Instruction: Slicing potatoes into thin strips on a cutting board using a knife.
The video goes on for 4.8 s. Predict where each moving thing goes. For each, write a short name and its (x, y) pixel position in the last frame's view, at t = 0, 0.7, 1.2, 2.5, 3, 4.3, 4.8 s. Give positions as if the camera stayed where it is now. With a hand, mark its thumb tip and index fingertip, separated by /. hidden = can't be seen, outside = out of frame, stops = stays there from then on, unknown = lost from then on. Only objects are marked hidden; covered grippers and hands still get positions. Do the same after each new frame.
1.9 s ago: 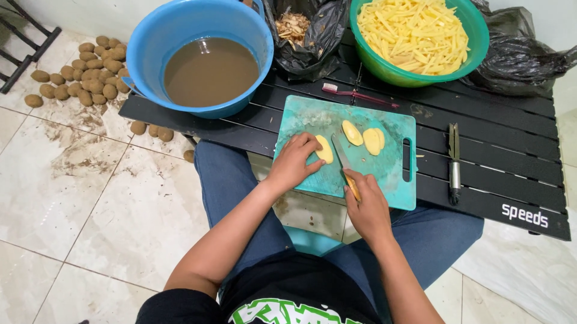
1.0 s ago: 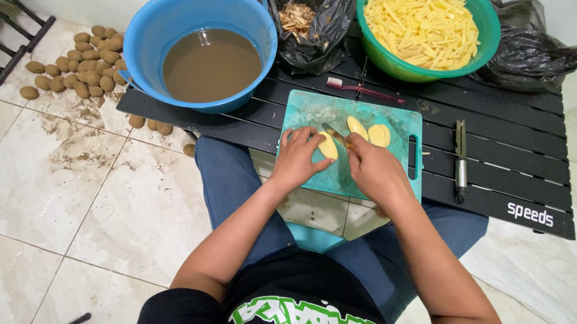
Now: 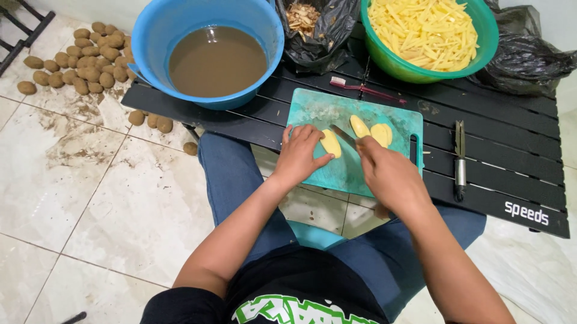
orange-handled knife: (358, 147) (369, 173) (352, 143) (350, 142) (358, 165) (364, 176) (350, 146)
right hand: (362, 154)/(359, 149) (378, 190)/(370, 177) (356, 150)/(353, 141) (351, 151)/(348, 143) (362, 173)/(355, 169) (372, 188)/(364, 179) (352, 154)/(349, 147)

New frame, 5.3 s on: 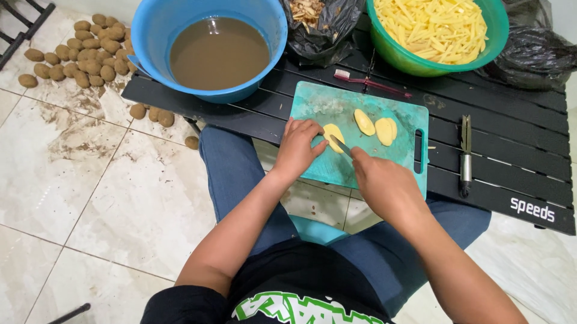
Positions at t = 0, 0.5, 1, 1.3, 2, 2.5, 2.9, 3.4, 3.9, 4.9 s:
orange-handled knife: (353, 156) (366, 154) (348, 147) (355, 163) (388, 155) (367, 148) (385, 138) (431, 136) (426, 138) (426, 139)
peeled potato slice: (334, 138) (333, 139) (334, 138) (334, 138) (334, 137) (331, 136) (342, 123) (399, 51) (429, 29) hidden
left hand: (326, 144)/(322, 135) (325, 142)/(322, 135) (325, 140)/(322, 135) (324, 140)/(321, 135) (320, 139)/(319, 136) (315, 126)/(317, 122) (350, 122)/(348, 123) (417, 59)/(411, 48) (432, 35)/(422, 40) (467, 13)/(453, 13)
right hand: (361, 166)/(353, 162) (373, 166)/(369, 158) (351, 154)/(344, 150) (361, 173)/(354, 168) (401, 157)/(393, 151) (376, 148)/(369, 142) (390, 148)/(384, 128) (430, 149)/(436, 138) (429, 154)/(431, 143) (427, 157)/(431, 146)

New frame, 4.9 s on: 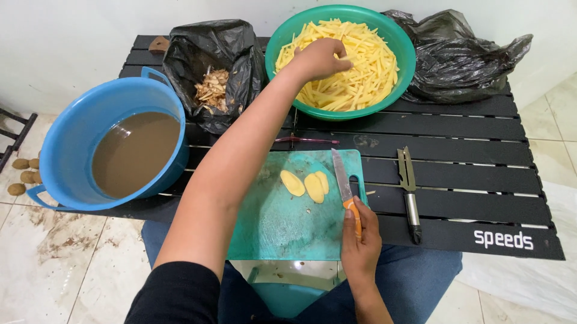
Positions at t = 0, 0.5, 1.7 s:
left hand: (353, 61)/(342, 63) (324, 90)/(326, 86) (321, 74)/(311, 84)

